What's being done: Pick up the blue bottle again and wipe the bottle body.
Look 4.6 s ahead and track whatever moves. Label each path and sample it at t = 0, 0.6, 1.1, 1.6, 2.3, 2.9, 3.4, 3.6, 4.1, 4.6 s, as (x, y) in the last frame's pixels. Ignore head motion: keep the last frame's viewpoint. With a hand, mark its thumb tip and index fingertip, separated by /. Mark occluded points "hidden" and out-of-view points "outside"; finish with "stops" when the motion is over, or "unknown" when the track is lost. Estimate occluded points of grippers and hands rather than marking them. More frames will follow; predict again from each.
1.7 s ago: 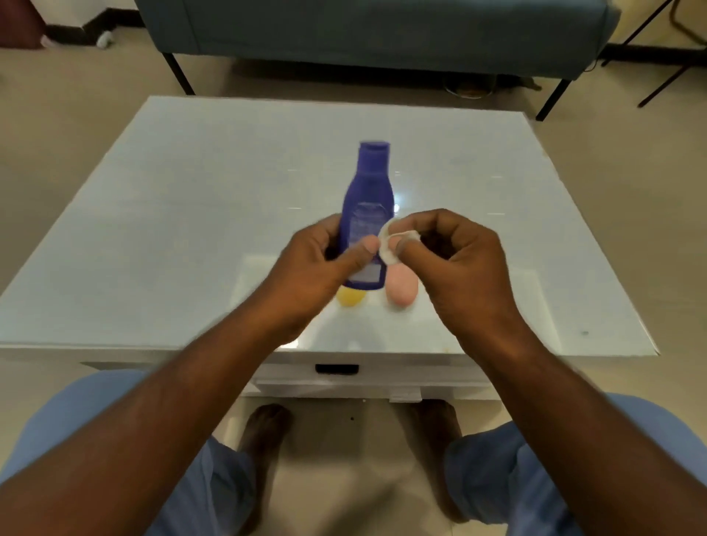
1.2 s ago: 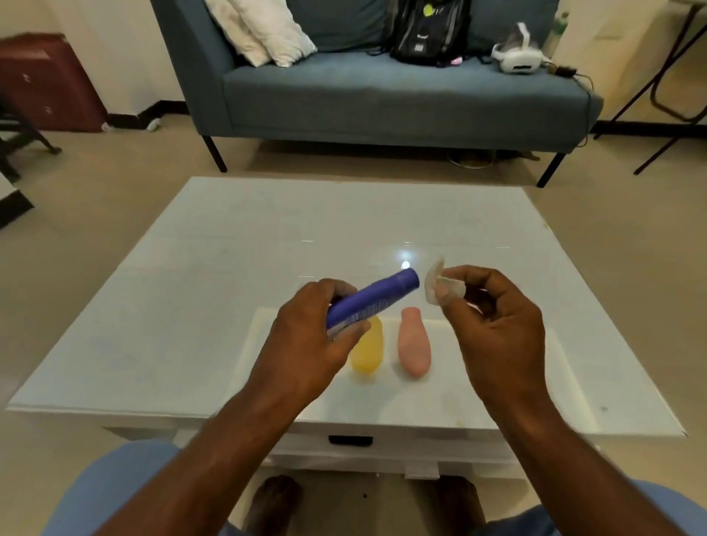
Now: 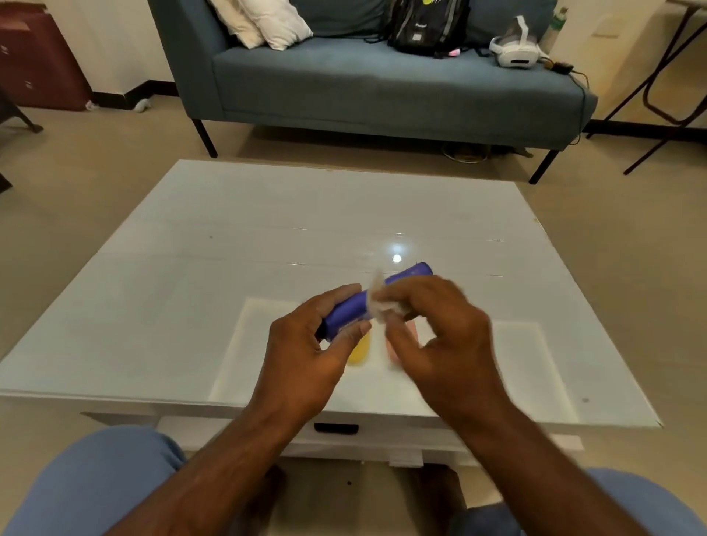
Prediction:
blue lotion bottle: (365, 305) (378, 306) (377, 312) (350, 296) (345, 284) (373, 317) (358, 304) (358, 303) (353, 299) (358, 311)
crumpled white wipe: (381, 302) (397, 283) (400, 283) (381, 308) (392, 314) (404, 290) (392, 301) (394, 321) (381, 307) (403, 297)
left hand: (367, 326)/(359, 285) (359, 320)/(362, 305) (360, 324)/(367, 317) (362, 318)/(358, 296) (362, 317)/(349, 281) (378, 343)/(376, 305) (367, 328)/(358, 294) (361, 329)/(357, 292) (365, 328)/(355, 287) (360, 336)/(353, 302)
right hand: (388, 318)/(384, 298) (401, 294)/(407, 274) (401, 297)/(411, 273) (388, 311)/(390, 298) (389, 311)/(393, 310) (406, 304)/(406, 289) (395, 313)/(398, 299) (388, 318)/(394, 309) (384, 318)/(391, 302) (403, 307)/(410, 288)

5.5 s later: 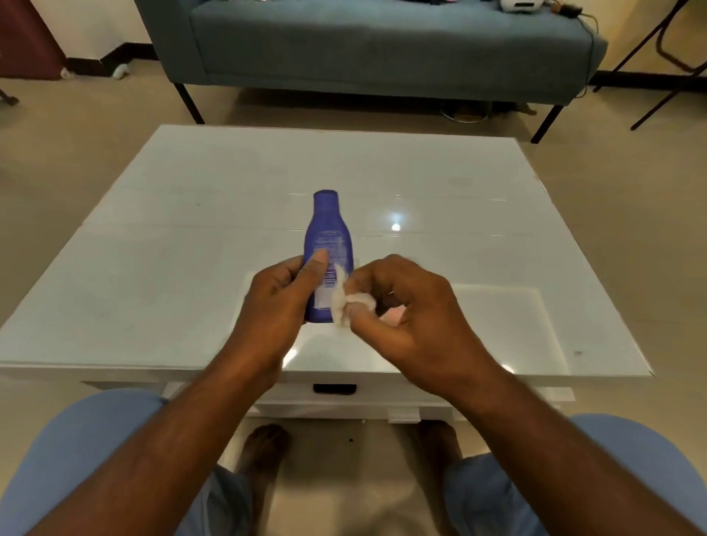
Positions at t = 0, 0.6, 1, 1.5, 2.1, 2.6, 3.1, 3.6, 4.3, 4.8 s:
blue lotion bottle: (328, 254) (278, 284) (284, 291) stops
crumpled white wipe: (348, 300) (479, 289) (495, 319) hidden hidden hidden hidden hidden (499, 319) (499, 319)
left hand: (323, 257)/(335, 259) (283, 287)/(261, 276) (306, 329)/(269, 272) (283, 327)/(267, 263) (339, 256)/(275, 143) (333, 264)/(268, 150) (355, 264)/(290, 138) (338, 291)/(305, 222) (325, 334)/(294, 290) unknown
right hand: (348, 301)/(355, 284) (490, 286)/(485, 282) (513, 333)/(504, 320) (480, 337)/(503, 313) (355, 246)/(396, 162) (387, 234)/(434, 137) (392, 234)/(439, 138) (423, 281)/(438, 253) (440, 333)/(440, 319) unknown

